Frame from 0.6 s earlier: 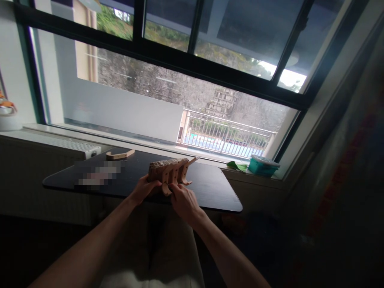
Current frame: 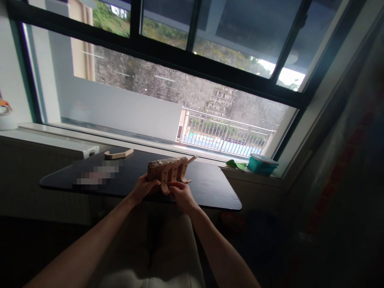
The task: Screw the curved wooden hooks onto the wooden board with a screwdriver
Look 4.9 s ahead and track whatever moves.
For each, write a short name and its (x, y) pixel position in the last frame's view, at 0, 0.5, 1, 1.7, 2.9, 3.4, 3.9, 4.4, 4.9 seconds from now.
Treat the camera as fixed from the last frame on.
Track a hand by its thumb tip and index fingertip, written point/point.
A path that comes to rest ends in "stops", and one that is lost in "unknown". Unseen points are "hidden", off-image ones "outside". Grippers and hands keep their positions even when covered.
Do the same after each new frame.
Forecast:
black-handled screwdriver: hidden (173, 194) (177, 188) (172, 187) (189, 176) (194, 178) (180, 162) (178, 161) (176, 160)
left hand: (161, 182)/(158, 179) (162, 182)/(159, 177) (161, 173)/(159, 174) (161, 175)/(159, 175) (168, 180)/(159, 175) (165, 174)/(160, 167) (172, 177)/(177, 167) (171, 173)/(172, 167) (168, 166)/(167, 168)
right hand: (168, 187)/(167, 185) (173, 193)/(169, 191) (167, 189)/(171, 183) (168, 187)/(169, 184) (184, 174)/(186, 171) (194, 179)/(193, 176) (182, 162)/(182, 165) unknown

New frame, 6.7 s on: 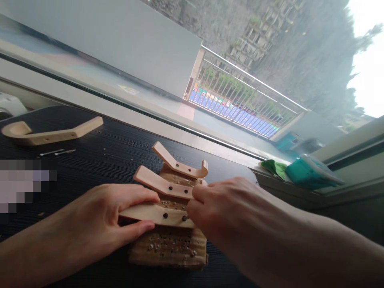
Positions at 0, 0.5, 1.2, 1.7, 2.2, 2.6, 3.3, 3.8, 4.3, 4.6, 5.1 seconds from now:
black-handled screwdriver: (188, 218) (196, 205) (164, 213) (161, 221) (179, 204) (161, 216) (203, 211) (192, 218) (204, 213) (192, 220) (200, 212)
left hand: (152, 221)/(161, 201) (155, 219)/(164, 204) (156, 219)/(167, 205) (153, 221)/(162, 219) (153, 220)/(160, 207) (153, 222)/(161, 219) (155, 218)/(161, 204) (151, 217)/(162, 203) (176, 242)/(186, 227) (171, 262)/(180, 219) (181, 246)/(181, 219)
right hand: (211, 237)/(216, 246) (203, 205)/(219, 224) (181, 212)/(187, 228) (184, 223)/(174, 234) (176, 198)/(185, 204) (185, 207)/(173, 213) (209, 207)/(225, 227) (216, 230)/(207, 237) (213, 217)/(213, 221) (214, 218)/(203, 230) (212, 211)/(205, 216)

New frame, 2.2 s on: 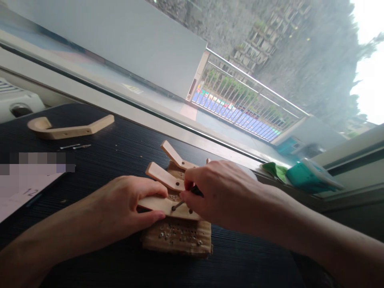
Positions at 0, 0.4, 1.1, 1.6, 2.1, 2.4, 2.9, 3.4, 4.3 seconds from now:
wooden board with three attached hooks: (180, 207) (179, 205) (182, 205) (183, 204) (186, 206) (184, 206) (185, 203) stops
black-handled screwdriver: (190, 195) (176, 204) (211, 202) (200, 209) (211, 205) (201, 210) (208, 203) (214, 196) (212, 201)
left hand: (165, 210)/(169, 200) (165, 211)/(171, 209) (166, 209)/(170, 197) (162, 207)/(170, 197) (184, 230)/(193, 217) (179, 250)/(187, 211) (188, 236)/(188, 211) (187, 235)/(190, 213) (186, 232)/(190, 207)
right hand: (187, 190)/(194, 196) (197, 196)/(185, 203) (216, 199)/(231, 216) (221, 220)/(214, 226) (219, 209)/(219, 212) (221, 208)/(211, 218) (218, 203)/(213, 207) (214, 192)/(220, 196) (220, 204)/(218, 205)

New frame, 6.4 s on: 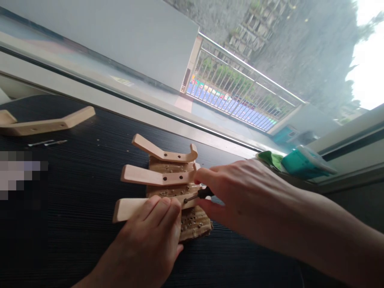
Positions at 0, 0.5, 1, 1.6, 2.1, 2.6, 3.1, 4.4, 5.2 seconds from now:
wooden board with three attached hooks: (175, 197) (175, 197) (175, 198) (176, 197) (177, 175) (172, 177) stops
black-handled screwdriver: (202, 194) (200, 191) (196, 191) (192, 194) (221, 163) (211, 170) (205, 171) (219, 163) (237, 188)
curved wooden hook: (41, 126) (41, 126) (41, 126) (41, 126) (41, 126) (41, 126) (41, 126) (53, 120) (167, 181)
left hand: (174, 227)/(186, 210) (175, 227)/(184, 209) (175, 226)/(185, 209) (172, 228)/(183, 210) (171, 207)/(175, 190) (203, 216)/(217, 208) (197, 216)/(210, 207) (79, 105)/(75, 100) (151, 119)/(178, 145)
right hand: (214, 194)/(212, 199) (205, 187)/(215, 198) (210, 189)/(208, 200) (216, 203)/(198, 203) (223, 157)/(228, 173) (204, 174)/(198, 166) (202, 179)/(197, 170) (218, 168)/(211, 172) (219, 195)/(210, 181)

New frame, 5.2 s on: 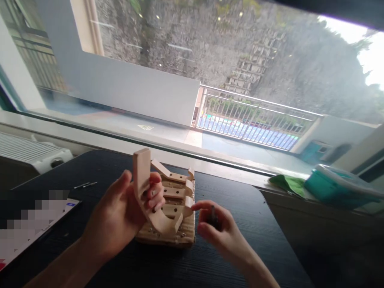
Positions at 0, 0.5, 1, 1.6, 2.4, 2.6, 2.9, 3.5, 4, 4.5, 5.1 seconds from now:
wooden board with three attached hooks: (171, 209) (171, 209) (171, 209) (173, 200) (173, 199) (173, 198) stops
black-handled screwdriver: (214, 218) (212, 220) (200, 234) (204, 216) (195, 227) (195, 226) (196, 226) (197, 220) (195, 223) (198, 220) (198, 217)
curved wooden hook: (154, 212) (165, 213) (162, 229) (170, 204) (160, 214) (161, 214) (162, 216) (164, 214) (164, 214) (167, 214) (169, 214)
left hand: (134, 171)/(152, 183) (143, 203)/(145, 193) (133, 222)/(135, 212) (146, 208)/(142, 184) (146, 205)/(145, 192) (146, 207)/(147, 197) (147, 206)/(144, 199) (150, 208)/(145, 202) (150, 207)/(144, 202) (153, 211)/(148, 205) (155, 214)/(152, 206)
right hand: (195, 224)/(192, 212) (192, 221)/(189, 214) (190, 238)/(184, 232) (192, 216)/(190, 208) (185, 227)/(182, 217) (186, 228)/(181, 218) (187, 226)/(182, 216) (191, 221)/(186, 208) (191, 221)/(186, 203) (194, 216)/(191, 200) (197, 216)/(192, 198)

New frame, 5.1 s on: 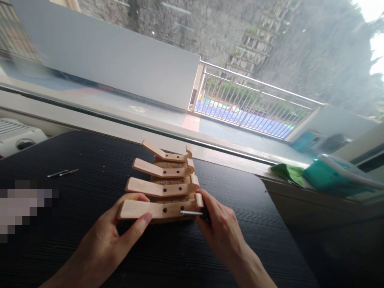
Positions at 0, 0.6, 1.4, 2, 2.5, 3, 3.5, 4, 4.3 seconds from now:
black-handled screwdriver: (202, 214) (193, 211) stops
metal screw: (55, 174) (55, 174) (55, 174) (55, 174) (64, 162) (74, 149) hidden hidden hidden
left hand: (149, 212)/(145, 201) (154, 220)/(153, 205) (153, 217)/(150, 205) (41, 164)/(44, 167) unknown
right hand: (199, 212)/(195, 192) (198, 208)/(195, 199) (198, 211)/(195, 199) (197, 211)/(195, 202) (198, 210)/(195, 200) (197, 211)/(196, 201) stops

